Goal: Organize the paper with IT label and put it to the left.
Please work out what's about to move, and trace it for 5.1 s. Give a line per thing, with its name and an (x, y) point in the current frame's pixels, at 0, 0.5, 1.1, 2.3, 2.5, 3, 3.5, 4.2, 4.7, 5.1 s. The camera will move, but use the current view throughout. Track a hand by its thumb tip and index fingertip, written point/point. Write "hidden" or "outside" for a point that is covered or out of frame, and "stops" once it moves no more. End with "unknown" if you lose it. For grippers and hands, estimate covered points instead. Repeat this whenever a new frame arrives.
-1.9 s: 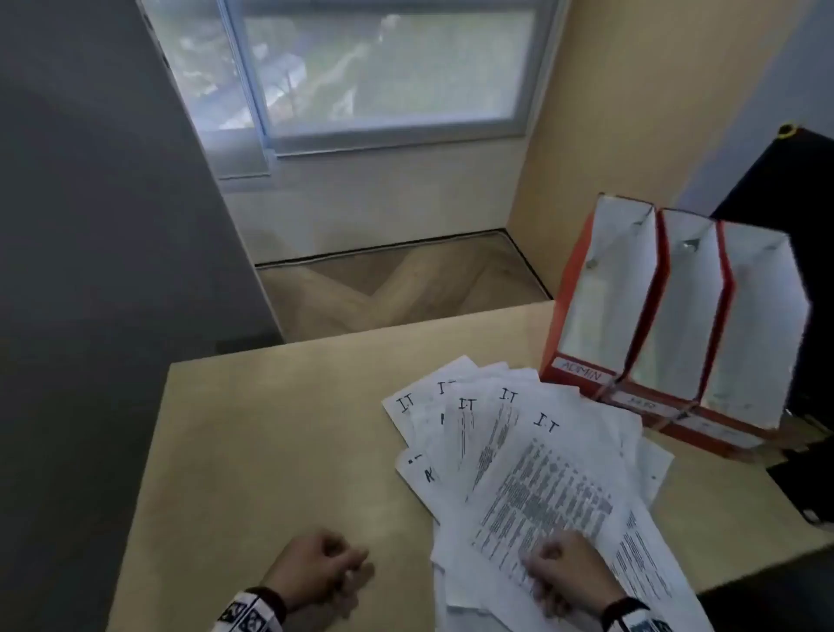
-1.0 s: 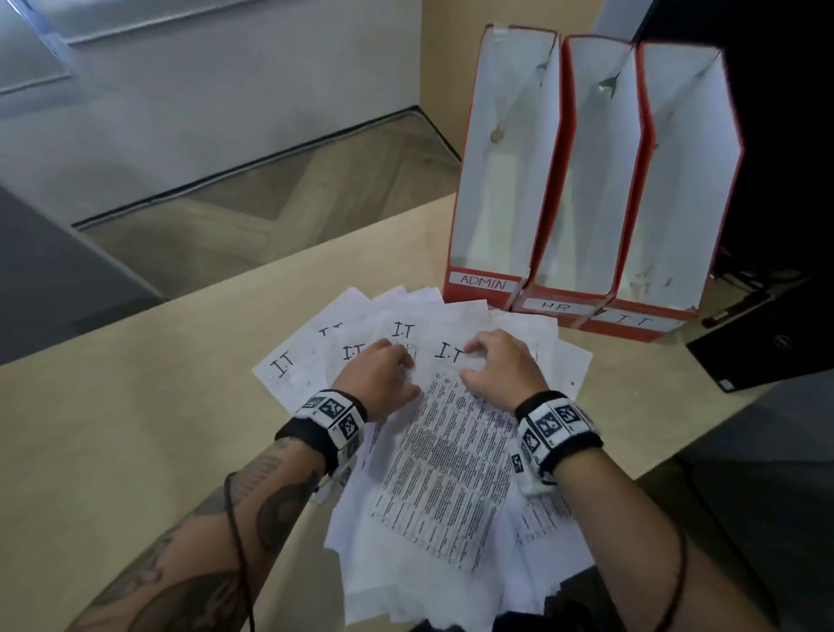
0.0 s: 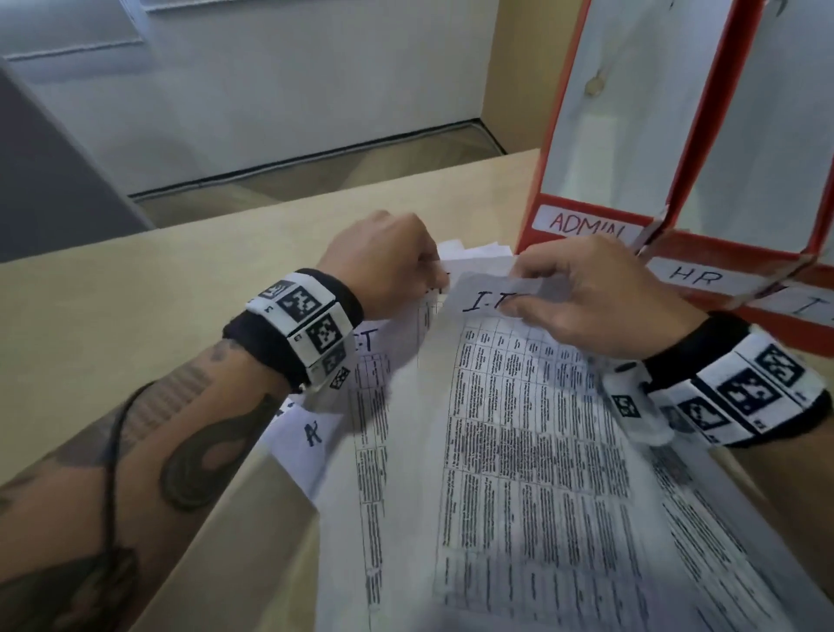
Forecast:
bunch of printed sheets labeled IT: (534, 463) (565, 475) (547, 455) (550, 506) (559, 515) (641, 520) (587, 464) (579, 459) (555, 475) (595, 498)
left hand: (435, 267)/(432, 283) (426, 299)/(432, 315) (366, 325)/(341, 300) (318, 301)/(326, 281) (442, 352)/(405, 316) (424, 394)/(390, 335) (395, 325)/(393, 335) (331, 326)/(308, 323) (420, 297)/(431, 322) (421, 340)/(385, 313)
right hand: (498, 308)/(504, 307) (499, 356)/(514, 364) (529, 330)/(507, 296) (620, 364)/(627, 384) (614, 381)/(596, 369) (692, 373)/(660, 348) (503, 354)/(504, 337) (574, 361)/(564, 350) (502, 355)/(523, 359) (662, 406)/(666, 388)

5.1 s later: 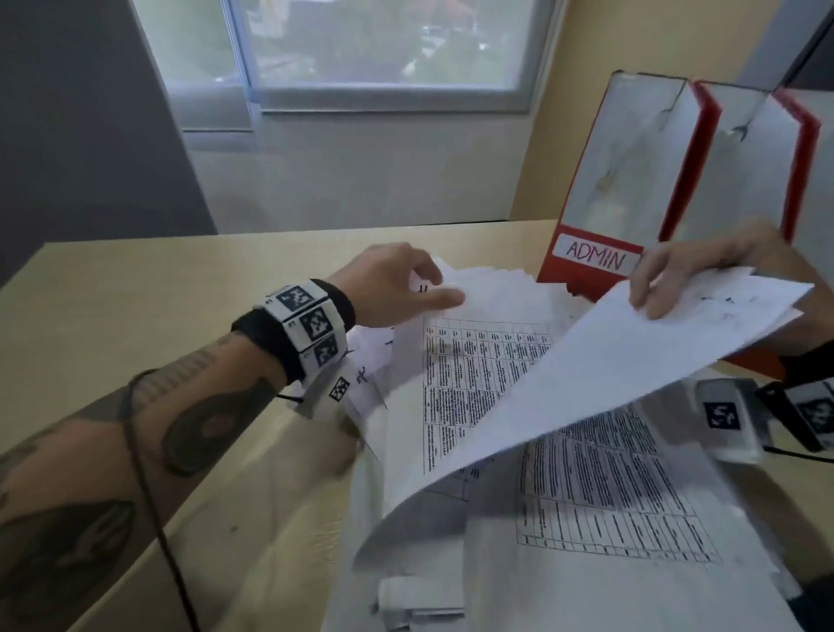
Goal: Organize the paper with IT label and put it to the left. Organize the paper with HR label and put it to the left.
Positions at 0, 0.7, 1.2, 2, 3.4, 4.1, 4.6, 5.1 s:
bunch of printed sheets labeled IT: (599, 424) (523, 191) (522, 185) (454, 171) (74, 322) (63, 316) stops
bunch of printed sheets labeled HR: (476, 378) (476, 378) (476, 378) (476, 378) (476, 378) (476, 378) (512, 413) (562, 451)
left hand: (465, 295)/(435, 288) (468, 105)/(456, 112) (476, 200)/(451, 204) (377, 208)/(365, 236) (10, 317)/outside (300, 325)/(285, 306) (423, 329)/(413, 297) (463, 361)/(445, 288)
right hand: (643, 299)/(650, 310) (621, 147)/(633, 124) (603, 172)/(615, 148) (518, 227)/(525, 198) (475, 373)/(488, 351) (468, 345)/(474, 308) (493, 311)/(503, 304) (634, 334)/(627, 335)

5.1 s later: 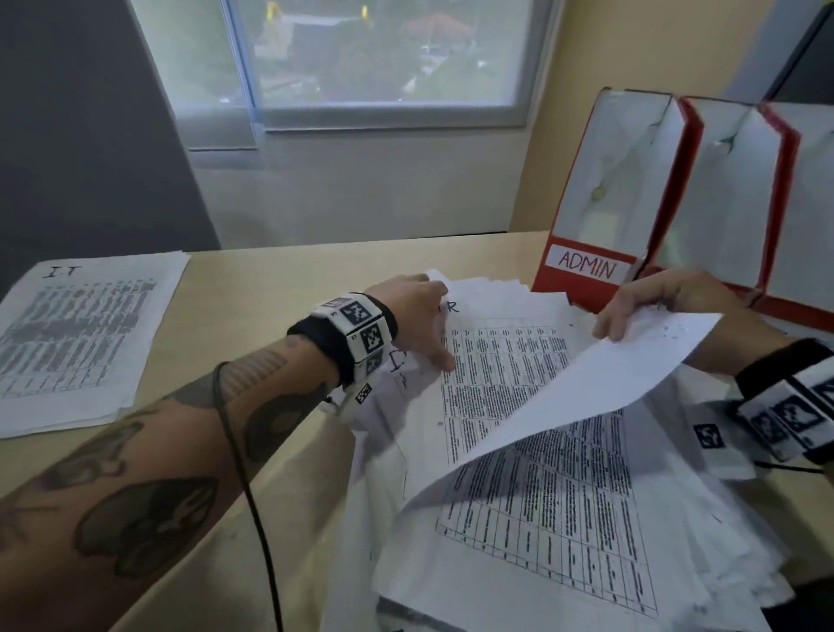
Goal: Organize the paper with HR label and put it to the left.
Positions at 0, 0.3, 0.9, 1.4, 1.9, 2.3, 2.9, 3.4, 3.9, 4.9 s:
bunch of printed sheets labeled HR: (554, 456) (577, 428) (527, 433) (520, 406) (554, 420) (535, 424) (546, 437) (539, 423) (543, 212) (515, 213)
left hand: (458, 370)/(440, 299) (443, 365)/(439, 311) (438, 306)/(431, 294) (443, 302)/(436, 298) (425, 301)/(421, 304) (451, 289)/(451, 296) (451, 319)/(439, 295) (510, 266)/(500, 269) (502, 165)/(480, 165) (471, 211)/(457, 201)
right hand: (624, 340)/(615, 342) (629, 308)/(660, 290) (506, 330)/(510, 294) (518, 307)/(507, 307) (581, 314)/(578, 301) (520, 318)/(506, 296) (582, 329)/(577, 323) (541, 321)/(522, 302) (680, 63)/(784, 14) (580, 233)/(583, 205)

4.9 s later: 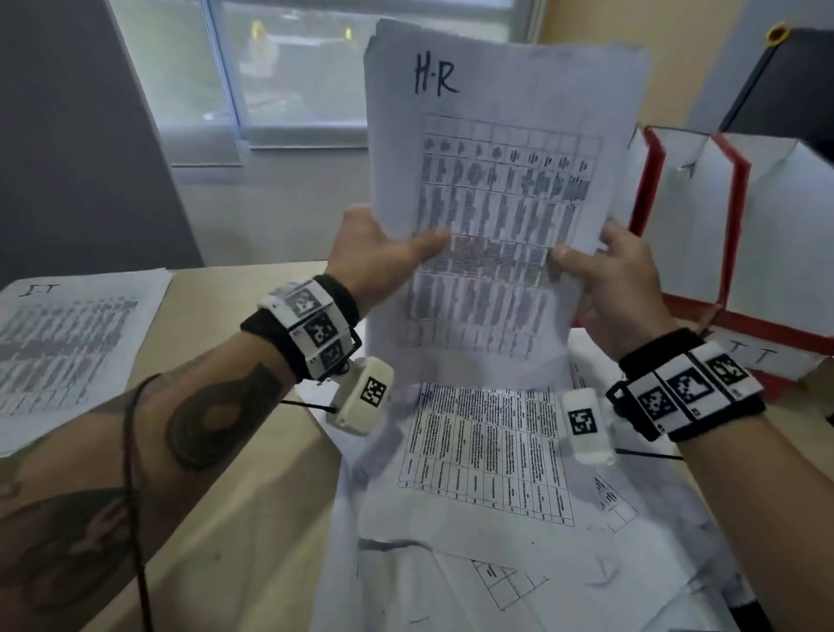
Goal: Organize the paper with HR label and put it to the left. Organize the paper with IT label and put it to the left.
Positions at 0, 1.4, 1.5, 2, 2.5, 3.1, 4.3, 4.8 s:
bunch of printed sheets labeled HR: (493, 235) (505, 379) (493, 377) (476, 262) (488, 251) (442, 225) (254, 338) (236, 334)
left hand: (451, 233)/(437, 223) (413, 256)/(414, 323) (413, 264)/(422, 326) (426, 216)/(402, 240) (433, 238)/(424, 244) (390, 226)/(378, 240) (191, 328)/(175, 327) (270, 419)/(289, 337)
right hand: (552, 254)/(555, 228) (539, 235)/(527, 224) (530, 245)/(518, 235) (552, 241)/(552, 221) (553, 254)/(564, 217) (506, 270)/(509, 239) (479, 433)/(460, 384) (478, 431)/(462, 384)

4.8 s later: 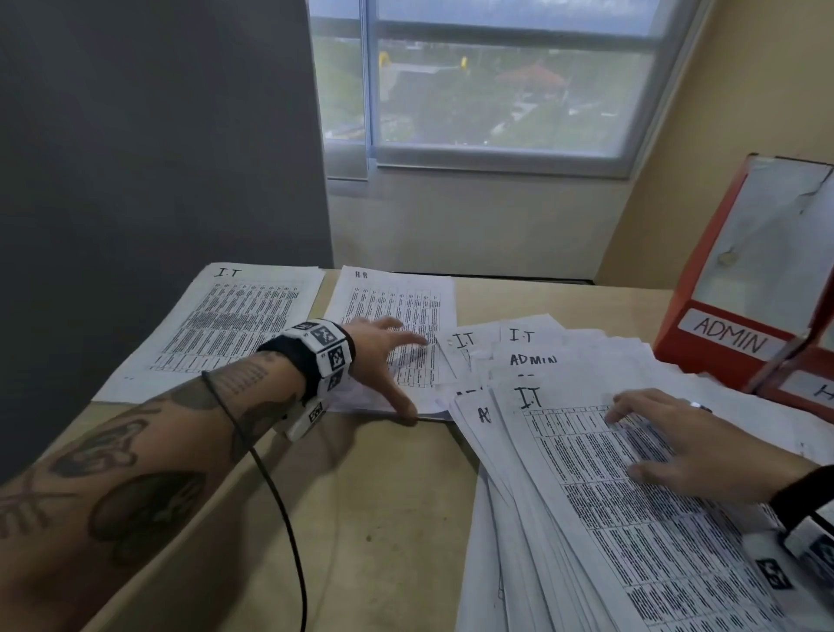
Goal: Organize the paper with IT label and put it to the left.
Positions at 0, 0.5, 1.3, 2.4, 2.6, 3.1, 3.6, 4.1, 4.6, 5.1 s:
bunch of printed sheets labeled HR: (395, 336) (378, 334) (391, 332) stops
second bunch of printed sheets labeled IT: (639, 521) (639, 521) (639, 521) (676, 541) (691, 545) (689, 559) (700, 573) (713, 577) (679, 522) (727, 538)
left hand: (415, 420)/(427, 345) (399, 425)/(412, 350) (552, 435)/(516, 382) (560, 388)/(515, 373) (532, 412)/(509, 368) (504, 375)/(491, 363) (517, 416)/(483, 385) (502, 382)/(486, 373) (551, 348)/(567, 355) (526, 432)/(500, 393)
right hand: (621, 479)/(606, 426) (619, 475)/(604, 427) (613, 469)/(603, 424) (620, 408)/(625, 407) (647, 415)/(653, 412) (605, 417)/(623, 418) (608, 427)/(605, 413) (621, 430)/(615, 415) (612, 393)/(619, 392) (753, 413)/(735, 413)

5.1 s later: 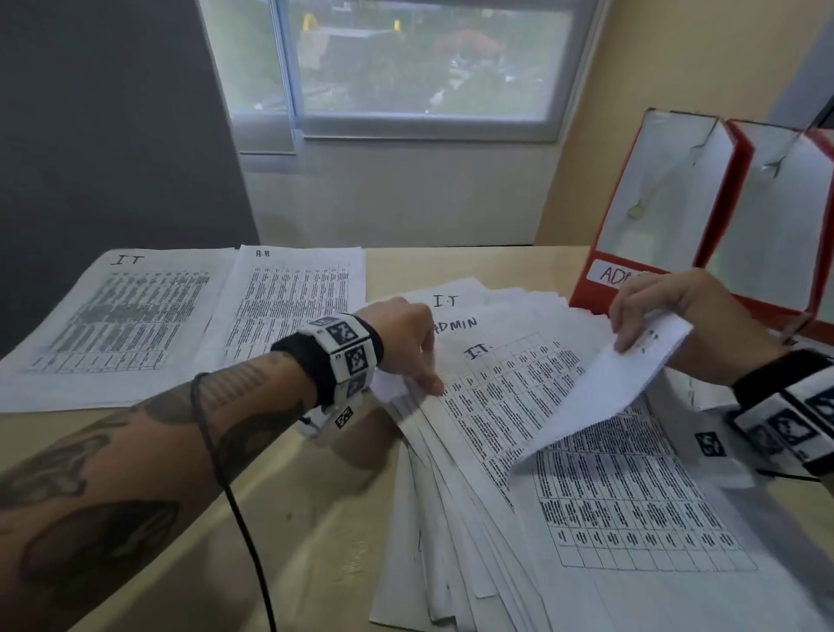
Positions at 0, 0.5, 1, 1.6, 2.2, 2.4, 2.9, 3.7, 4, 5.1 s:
second bunch of printed sheets labeled IT: (619, 463) (617, 458) (616, 459) (627, 470) (565, 453) (585, 451) (583, 453) (577, 463) (578, 457) (576, 456)
left hand: (447, 393)/(423, 358) (430, 335)/(421, 331) (445, 318)/(431, 329) (447, 327)/(441, 327) (517, 287)/(487, 316) (476, 344)/(440, 343) (449, 359)/(444, 349) (458, 371)/(437, 336) (446, 346)/(439, 335) (437, 366)/(428, 354)
right hand: (641, 349)/(624, 351) (588, 351)/(590, 341) (563, 357)/(557, 346) (590, 355)/(580, 352) (543, 335)/(542, 330) (599, 332)/(574, 296) (591, 349)/(587, 342) (607, 360)/(607, 357) (598, 353)/(602, 350) (598, 348)/(597, 356)

